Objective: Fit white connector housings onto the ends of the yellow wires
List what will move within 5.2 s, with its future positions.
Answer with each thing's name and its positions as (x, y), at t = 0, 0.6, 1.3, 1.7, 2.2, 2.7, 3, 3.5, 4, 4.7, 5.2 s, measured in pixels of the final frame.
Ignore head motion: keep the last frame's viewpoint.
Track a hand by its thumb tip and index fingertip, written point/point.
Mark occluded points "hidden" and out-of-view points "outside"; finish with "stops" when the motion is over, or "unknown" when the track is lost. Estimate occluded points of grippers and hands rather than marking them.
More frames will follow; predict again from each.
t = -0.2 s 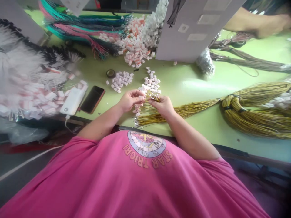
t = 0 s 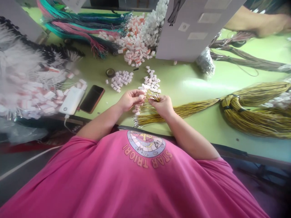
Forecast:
left hand: (145, 99)/(143, 95) (148, 103)/(146, 100) (131, 95)/(129, 91) (124, 91)/(124, 90) (148, 102)/(144, 97) (147, 103)/(144, 97) (147, 104)/(143, 99) (145, 104)/(141, 101) (123, 89)/(124, 90) (145, 98)/(145, 95) (146, 99)/(144, 97)
right hand: (149, 100)/(149, 102) (149, 103)/(149, 106) (149, 100)/(150, 100) (151, 101)/(151, 102) (152, 101)/(152, 102) (150, 102)/(153, 105) (148, 102)/(151, 105) (148, 102)/(149, 105) (151, 100)/(152, 103) (151, 100)/(152, 102) (151, 100)/(155, 104)

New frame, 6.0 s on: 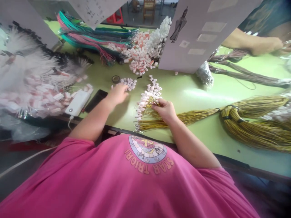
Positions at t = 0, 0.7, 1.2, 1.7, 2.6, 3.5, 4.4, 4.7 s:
white connector housing: hidden hidden (147, 102) (147, 103) (149, 107) hidden hidden hidden
left hand: (129, 96)/(129, 91) (130, 92)/(128, 93) (147, 100)/(147, 102) (148, 105)/(147, 102) (149, 108)/(149, 106) (137, 102)/(138, 100) (150, 107)/(150, 104) (152, 107)/(151, 105)

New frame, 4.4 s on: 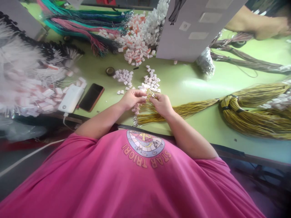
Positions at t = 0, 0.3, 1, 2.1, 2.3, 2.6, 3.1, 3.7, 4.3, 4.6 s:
white connector housing: hidden hidden hidden hidden hidden hidden (133, 89) (144, 97) (147, 99) hidden
left hand: (147, 100)/(147, 96) (149, 100)/(148, 97) (127, 89)/(131, 86) (145, 98)/(145, 95) (147, 100)/(146, 98) (146, 98)/(145, 96) (134, 90)/(136, 90) (145, 99)/(144, 96) (148, 101)/(147, 100) (139, 98)/(140, 95)
right hand: (150, 98)/(152, 103) (149, 98)/(150, 103) (151, 97)/(150, 96) (150, 100)/(154, 104) (149, 101)/(153, 105) (148, 100)/(151, 104) (151, 100)/(151, 101) (150, 100)/(154, 103) (148, 102)/(151, 105) (149, 100)/(151, 103)

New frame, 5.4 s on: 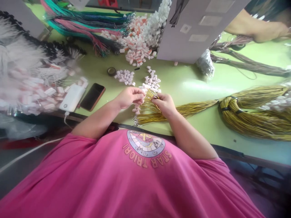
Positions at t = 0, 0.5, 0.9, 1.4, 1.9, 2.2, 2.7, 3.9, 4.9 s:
white connector housing: (143, 96) (146, 98) (146, 97) (144, 96) (146, 99) (148, 100) (147, 100) hidden hidden
left hand: (144, 97)/(144, 96) (148, 99)/(147, 97) (147, 98)/(146, 95) (145, 97)/(144, 94) (147, 100)/(146, 97) (150, 102)/(148, 99) (147, 101)/(147, 100) (146, 99)/(145, 96) (133, 86)/(136, 84)

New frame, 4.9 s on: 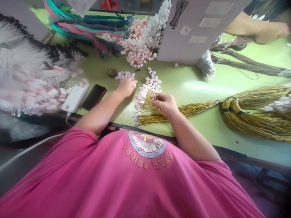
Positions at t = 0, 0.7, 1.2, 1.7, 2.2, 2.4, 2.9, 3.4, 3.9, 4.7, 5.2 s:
white connector housing: (135, 85) (146, 98) (147, 101) hidden hidden hidden hidden hidden hidden hidden hidden
left hand: (134, 87)/(137, 85) (147, 100)/(148, 98) (149, 104)/(149, 100) (149, 105)/(149, 103) (149, 104)/(150, 103) (147, 102)/(149, 101) (128, 87)/(129, 85) (146, 103)/(148, 98) (147, 101)/(147, 97) (151, 102)/(148, 102) (130, 87)/(134, 85)
right hand: (152, 101)/(153, 101) (152, 102)/(153, 103) (150, 103)/(151, 106) (148, 104)/(151, 108) (150, 102)/(153, 107) (150, 101)/(153, 106) (152, 101)/(151, 101) (152, 103)/(153, 103) (151, 104)/(152, 105) (149, 102)/(151, 106) (153, 99)/(152, 99)

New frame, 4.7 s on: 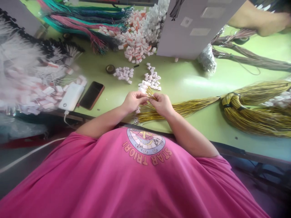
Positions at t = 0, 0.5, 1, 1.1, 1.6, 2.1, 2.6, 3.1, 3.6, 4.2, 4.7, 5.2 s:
left hand: (150, 99)/(147, 99) (129, 83)/(132, 81) (144, 96)/(143, 92) (146, 99)/(145, 95) (149, 102)/(148, 99) (146, 100)/(146, 97) (128, 80)/(128, 79) (130, 84)/(130, 82) (146, 99)/(146, 94) (146, 101)/(146, 98) (142, 94)/(142, 90) (135, 76)/(135, 68)
right hand: (148, 99)/(150, 103) (152, 95)/(151, 96) (151, 98)/(152, 101) (150, 98)/(152, 101) (148, 100)/(150, 104) (149, 98)/(150, 103) (151, 97)/(151, 98) (150, 99)/(150, 101) (151, 99)/(153, 104) (149, 100)/(149, 104) (151, 96)/(147, 97) (154, 93)/(151, 94)

